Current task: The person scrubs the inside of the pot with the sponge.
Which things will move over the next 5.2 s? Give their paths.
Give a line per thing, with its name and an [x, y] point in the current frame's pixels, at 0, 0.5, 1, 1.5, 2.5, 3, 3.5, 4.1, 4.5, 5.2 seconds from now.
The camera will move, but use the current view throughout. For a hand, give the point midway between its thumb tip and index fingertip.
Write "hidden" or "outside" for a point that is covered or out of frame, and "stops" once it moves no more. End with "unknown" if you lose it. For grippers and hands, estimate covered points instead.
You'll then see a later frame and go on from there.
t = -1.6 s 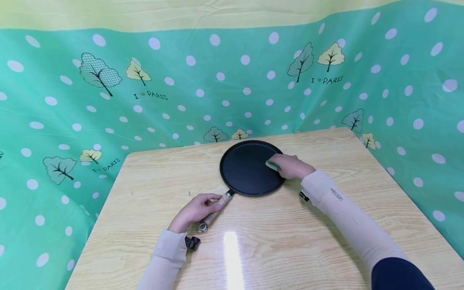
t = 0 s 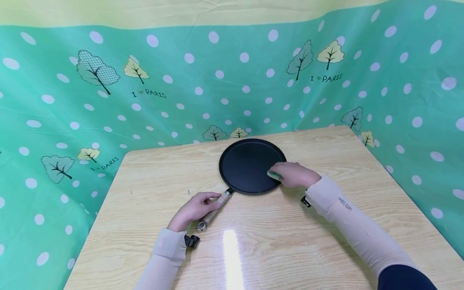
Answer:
green sponge: [275, 175] [275, 179] [274, 182] [274, 185] [267, 184] [262, 185] [259, 185] [254, 184] [251, 184] [246, 183]
right hand: [269, 175] [270, 179] [271, 184] [270, 187] [264, 191] [258, 193] [255, 192] [250, 192] [247, 191] [241, 189]

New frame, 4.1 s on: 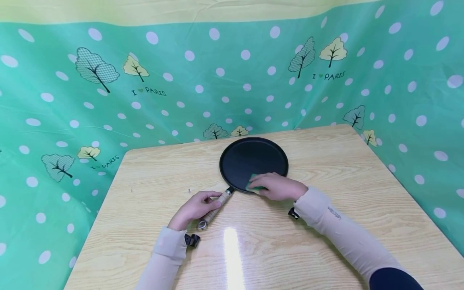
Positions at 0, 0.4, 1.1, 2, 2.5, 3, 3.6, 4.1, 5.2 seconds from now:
green sponge: [255, 184] [252, 184] [247, 183] [240, 181] [237, 180] [235, 178] [233, 176] [231, 174] [229, 168]
right hand: [251, 191] [248, 191] [242, 188] [232, 186] [230, 184] [229, 181] [225, 178] [224, 176] [222, 169]

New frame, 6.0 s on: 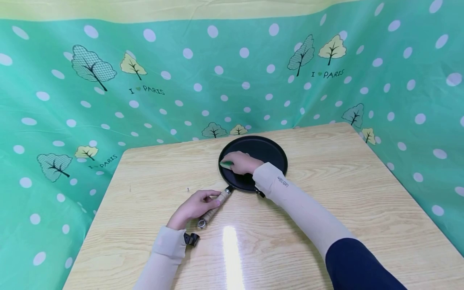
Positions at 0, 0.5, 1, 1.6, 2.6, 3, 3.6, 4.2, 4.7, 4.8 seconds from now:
green sponge: [228, 164] [228, 161] [227, 159] [228, 157] [229, 154] [230, 152] [231, 151] [236, 148] stops
right hand: [222, 163] [223, 161] [222, 158] [223, 156] [225, 152] [226, 151] [227, 150] [233, 147] [236, 146] [236, 146]

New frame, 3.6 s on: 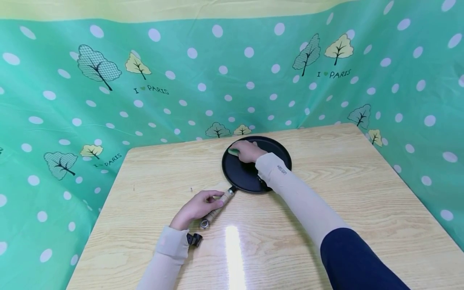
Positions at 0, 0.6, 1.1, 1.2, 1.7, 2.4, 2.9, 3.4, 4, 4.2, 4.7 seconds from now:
green sponge: [235, 151] [240, 148] [243, 148] [243, 148] [247, 147] [252, 146] [256, 147] [259, 147] [264, 149] [265, 149] [268, 151]
right hand: [231, 150] [237, 147] [240, 146] [240, 146] [243, 146] [249, 145] [253, 145] [256, 146] [261, 147] [262, 148] [265, 149]

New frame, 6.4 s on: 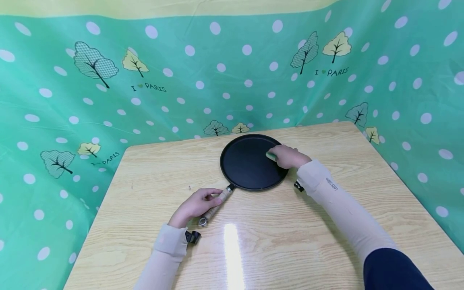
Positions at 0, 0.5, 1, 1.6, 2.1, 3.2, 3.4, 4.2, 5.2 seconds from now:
green sponge: [273, 155] [274, 159] [274, 163] [274, 168] [273, 172] [266, 180] [265, 181] [260, 183] [251, 184]
right hand: [270, 154] [271, 159] [272, 163] [272, 169] [271, 175] [266, 186] [264, 187] [257, 189] [247, 188]

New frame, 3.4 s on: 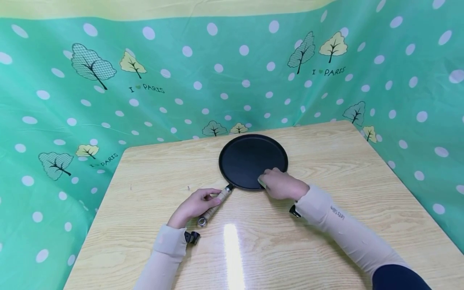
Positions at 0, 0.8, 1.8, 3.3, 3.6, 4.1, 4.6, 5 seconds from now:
green sponge: [263, 180] [258, 183] [249, 184] [238, 171] [236, 167] [236, 163] [235, 161] [234, 159]
right hand: [262, 186] [256, 189] [246, 188] [232, 174] [231, 170] [231, 166] [230, 163] [230, 161]

